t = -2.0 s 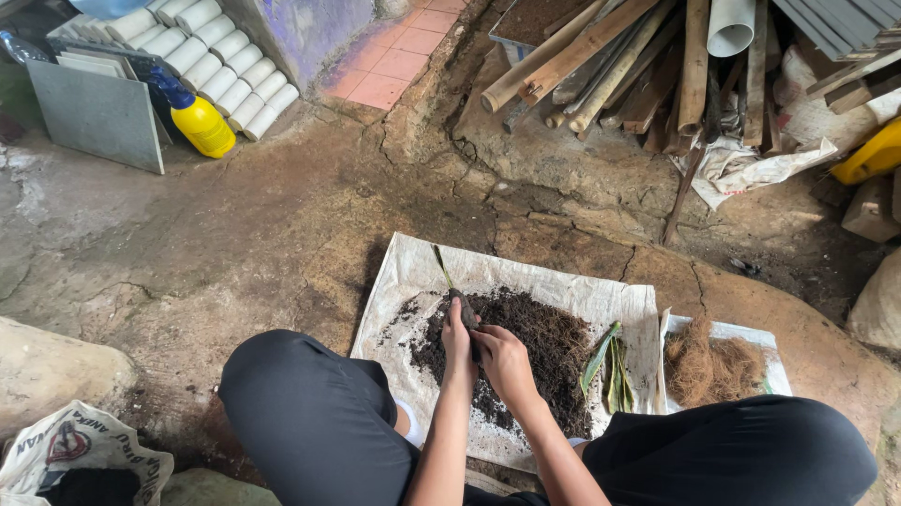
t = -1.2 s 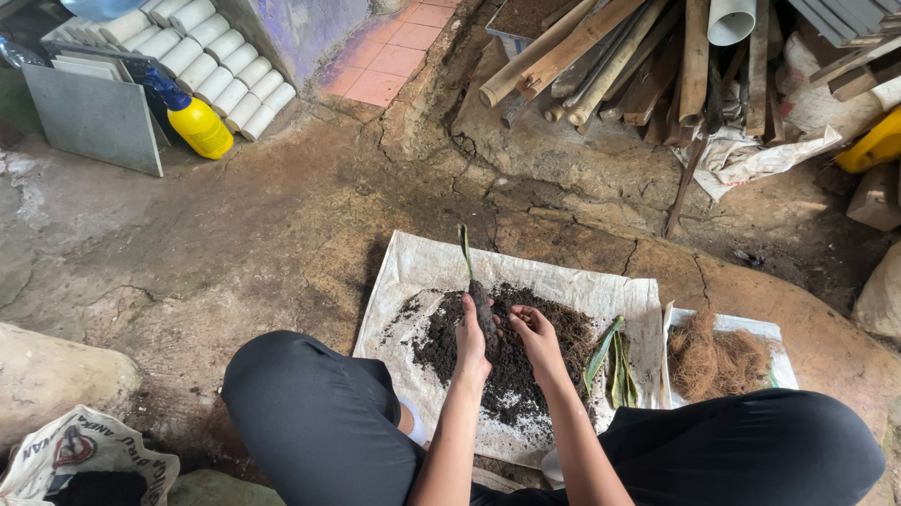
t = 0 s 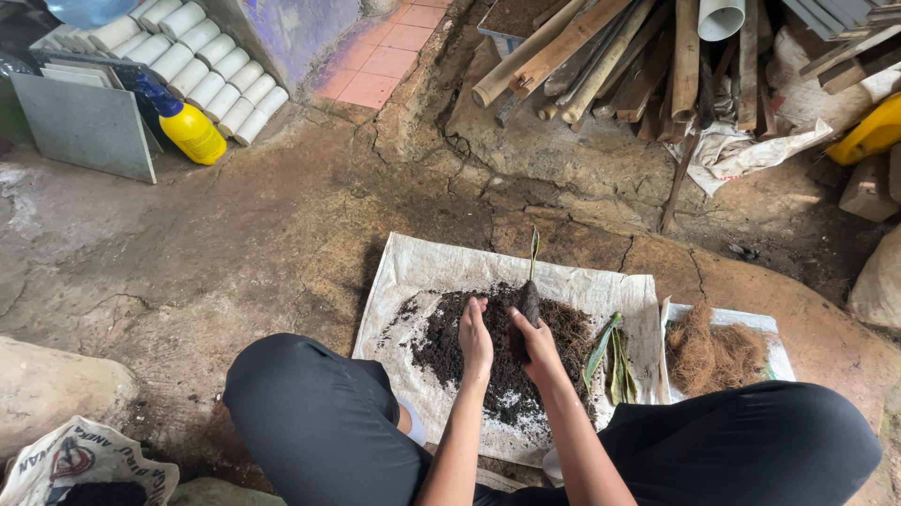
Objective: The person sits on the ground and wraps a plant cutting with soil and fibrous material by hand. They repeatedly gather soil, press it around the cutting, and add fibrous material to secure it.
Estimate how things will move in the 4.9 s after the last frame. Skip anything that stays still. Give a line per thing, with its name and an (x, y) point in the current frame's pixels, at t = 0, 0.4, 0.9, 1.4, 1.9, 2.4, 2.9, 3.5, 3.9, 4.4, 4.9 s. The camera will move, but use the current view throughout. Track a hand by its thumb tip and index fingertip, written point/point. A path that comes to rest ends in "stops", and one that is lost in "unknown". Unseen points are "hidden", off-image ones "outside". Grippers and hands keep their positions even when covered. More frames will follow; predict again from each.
green plant cutting with soil-packed base: (528, 299) (526, 304) (518, 301) (521, 298) (535, 319) (484, 345) (481, 339) (480, 334) (471, 361) (466, 360) (453, 330)
left hand: (472, 298)/(483, 297) (499, 352)/(490, 361) (465, 243)/(456, 217) (479, 275)/(497, 240) (486, 296)/(530, 269) (485, 352)/(525, 333) (468, 354)/(489, 325) (504, 347)/(495, 343) (493, 414)/(503, 375) (492, 403)/(503, 366) (482, 369)/(481, 336)
right hand: (513, 311)/(513, 320) (505, 323)/(513, 317) (514, 322)/(507, 312) (529, 313)/(515, 308) (529, 347)/(526, 342) (512, 361)/(516, 353) (540, 336)/(534, 330) (508, 349)/(509, 322) (515, 380)/(524, 356) (514, 368)/(508, 346) (514, 351)/(508, 334)

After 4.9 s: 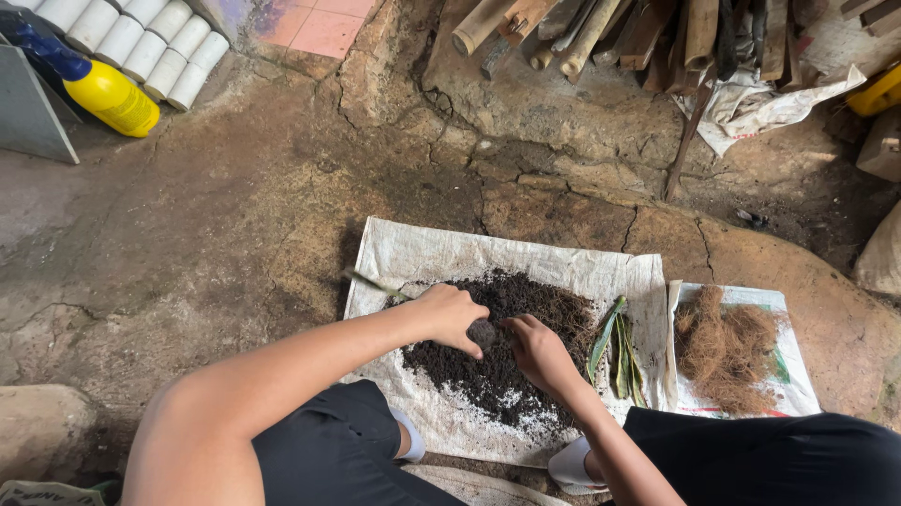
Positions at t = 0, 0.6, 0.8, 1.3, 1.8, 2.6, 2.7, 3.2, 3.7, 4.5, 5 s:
green plant cutting with soil-packed base: (443, 319) (457, 309) (453, 308) (426, 315) (446, 336) (441, 330) (442, 322) (448, 346) (459, 333) (469, 343) (467, 331)
left hand: (477, 361)/(475, 322) (500, 324)/(482, 319) (499, 319)/(475, 318) (470, 347)/(461, 309) (490, 364)/(479, 325) (492, 319)/(480, 305) (484, 327)/(474, 291) (482, 374)/(481, 325) (507, 331)/(496, 320) (517, 292)/(506, 301) (510, 303)/(494, 322)
right hand: (511, 338)/(503, 320) (512, 329)/(507, 301) (504, 338)/(521, 286) (546, 390)/(546, 367) (520, 420)/(510, 391) (525, 325)/(515, 313) (532, 324)/(521, 308) (524, 325)/(519, 306) (534, 324)/(524, 311) (535, 318)/(530, 298) (519, 335)/(526, 309)

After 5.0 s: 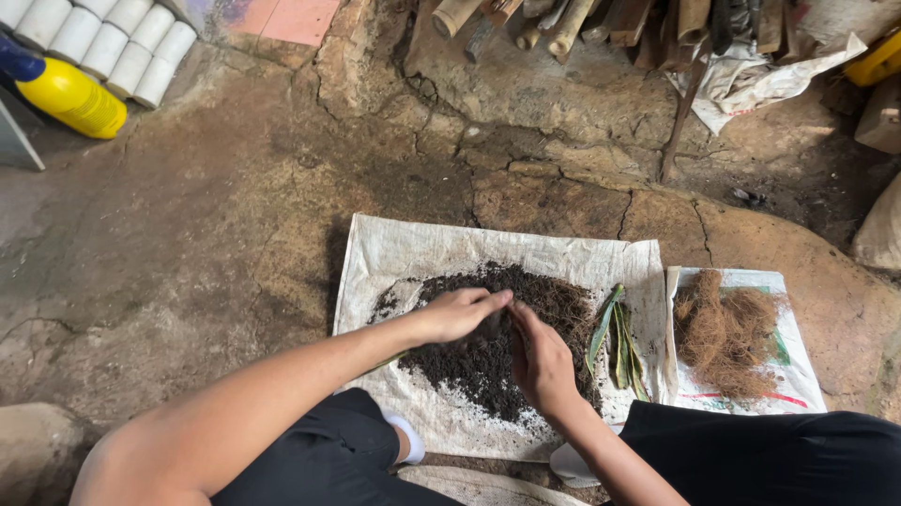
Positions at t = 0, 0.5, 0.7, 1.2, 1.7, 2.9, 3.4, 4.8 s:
green plant cutting with soil-packed base: (462, 326) (451, 309) (452, 312) (450, 310) (457, 312) (462, 306) (465, 317) (462, 297)
left hand: (505, 297)/(489, 315) (504, 311)/(487, 279) (512, 327)/(488, 288) (510, 307)/(482, 312) (510, 327)/(508, 300) (505, 280)/(497, 278) (518, 303)/(507, 300) (517, 318)/(498, 266)
right hand: (515, 330)/(521, 304) (538, 306)/(534, 291) (538, 315)/(528, 307) (519, 308)/(516, 292) (521, 316)/(516, 300) (521, 315)/(518, 295) (520, 322)/(521, 313) (522, 317)/(518, 280)

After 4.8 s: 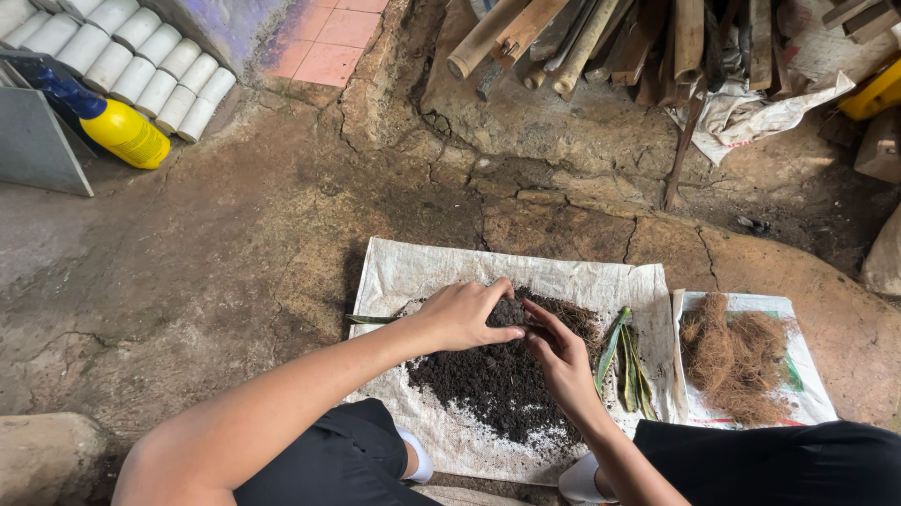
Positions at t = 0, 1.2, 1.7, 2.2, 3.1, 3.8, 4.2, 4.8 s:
green plant cutting with soil-packed base: (472, 316) (510, 343) (499, 349) (473, 344) (510, 343) (527, 304) (478, 326) (453, 377)
left hand: (525, 336)/(506, 287) (529, 365)/(531, 270) (524, 375)/(520, 339) (515, 382)/(501, 352) (499, 302)/(493, 263) (518, 247)/(496, 235) (494, 327)/(489, 329) (466, 366)/(451, 381)
right hand: (530, 336)/(526, 300) (551, 306)/(544, 304) (556, 306)/(530, 314) (512, 339)/(507, 321) (505, 353)/(502, 354) (550, 287)/(512, 303) (505, 319)/(486, 333) (498, 392)/(510, 361)

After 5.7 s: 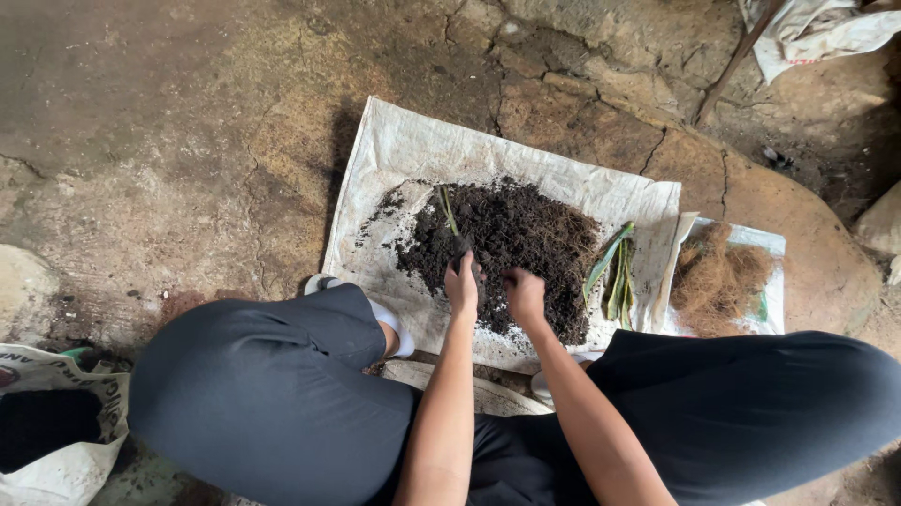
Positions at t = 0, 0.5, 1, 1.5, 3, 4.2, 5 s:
green plant cutting with soil-packed base: (459, 247) (490, 189) (503, 210) (509, 210) (522, 211) (559, 211) (506, 229)
left hand: (467, 237)/(473, 243) (505, 191)/(501, 189) (501, 215)/(504, 209) (509, 221)/(508, 213) (532, 246)/(531, 220) (510, 218)/(511, 204) (516, 221)/(523, 230)
right hand: (502, 270)/(496, 261) (546, 223)/(543, 205) (535, 237)/(530, 222) (543, 243)/(541, 229) (570, 227)/(546, 217) (533, 238)/(535, 232) (540, 249)/(547, 226)

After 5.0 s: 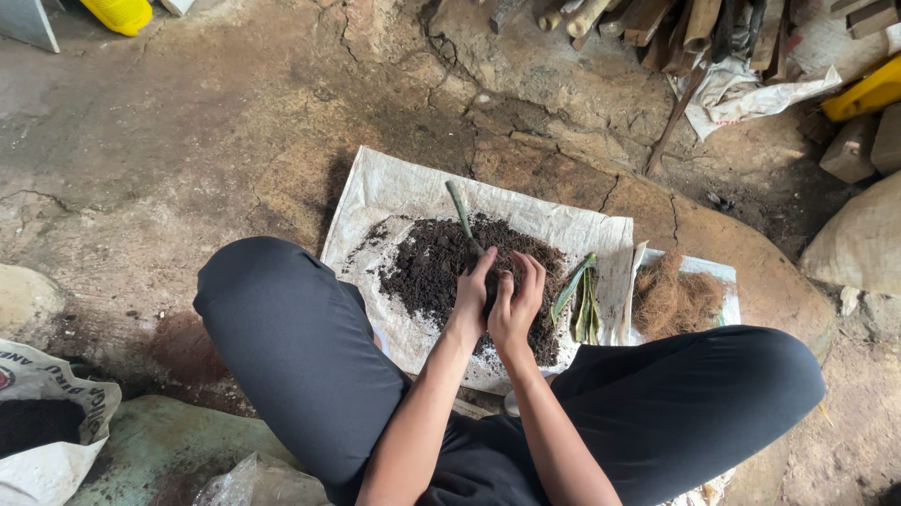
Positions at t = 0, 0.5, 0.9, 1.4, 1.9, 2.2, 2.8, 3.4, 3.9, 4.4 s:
green plant cutting with soil-packed base: (480, 260) (462, 255) (456, 251) (478, 256) (471, 256) (472, 252) (463, 256) (469, 256) (442, 285) (454, 303)
left hand: (490, 255)/(497, 265) (480, 255)/(477, 253) (478, 251)/(475, 251) (477, 245)/(491, 251) (465, 242)/(480, 248) (465, 239)/(478, 239) (458, 248)/(472, 250) (490, 257)/(488, 262) (452, 275)/(447, 275) (467, 295)/(460, 296)
right hand: (508, 273)/(515, 255) (541, 274)/(517, 257) (493, 274)/(480, 256) (509, 272)/(475, 270) (493, 279)/(480, 265) (495, 277)/(488, 258) (492, 270)/(484, 250) (503, 273)/(501, 258) (467, 347)/(497, 329) (461, 370)/(465, 352)

